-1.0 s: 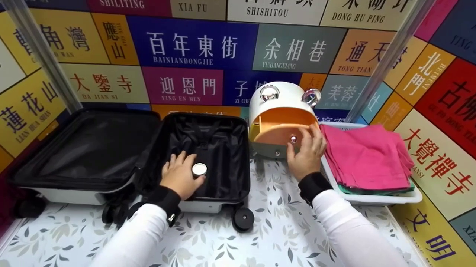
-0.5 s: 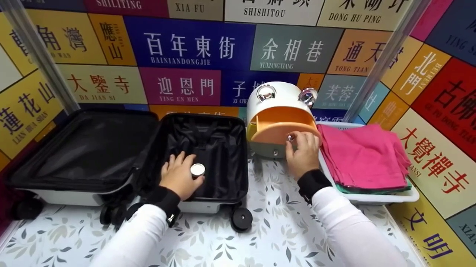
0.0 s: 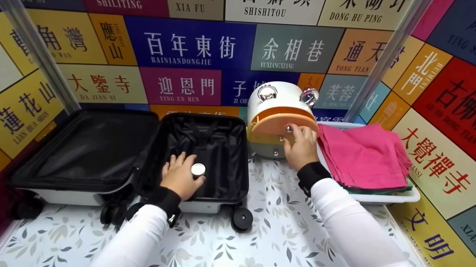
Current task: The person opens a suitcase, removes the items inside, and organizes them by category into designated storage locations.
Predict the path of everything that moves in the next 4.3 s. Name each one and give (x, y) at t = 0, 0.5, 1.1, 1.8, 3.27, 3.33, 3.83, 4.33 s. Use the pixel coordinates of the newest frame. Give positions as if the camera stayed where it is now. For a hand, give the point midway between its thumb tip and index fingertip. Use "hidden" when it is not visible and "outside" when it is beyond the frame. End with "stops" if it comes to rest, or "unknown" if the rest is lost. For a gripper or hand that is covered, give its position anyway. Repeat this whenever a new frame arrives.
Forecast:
right hand: (291, 129) (289, 128) (288, 126) (288, 127) (291, 110) (290, 114) (283, 134) (287, 143)

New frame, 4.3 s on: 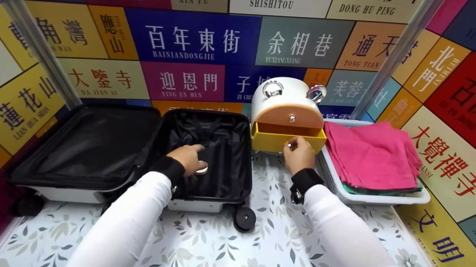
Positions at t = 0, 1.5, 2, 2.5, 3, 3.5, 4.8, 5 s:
small round white jar: (202, 169) hidden hidden hidden (250, 144) (284, 133) (271, 139) (270, 139)
left hand: (210, 155) (212, 172) (205, 176) (220, 164) (255, 136) (239, 141) (225, 143) unknown
right hand: (292, 141) (294, 149) (294, 149) (285, 147) (256, 139) (285, 127) (290, 136) (294, 142)

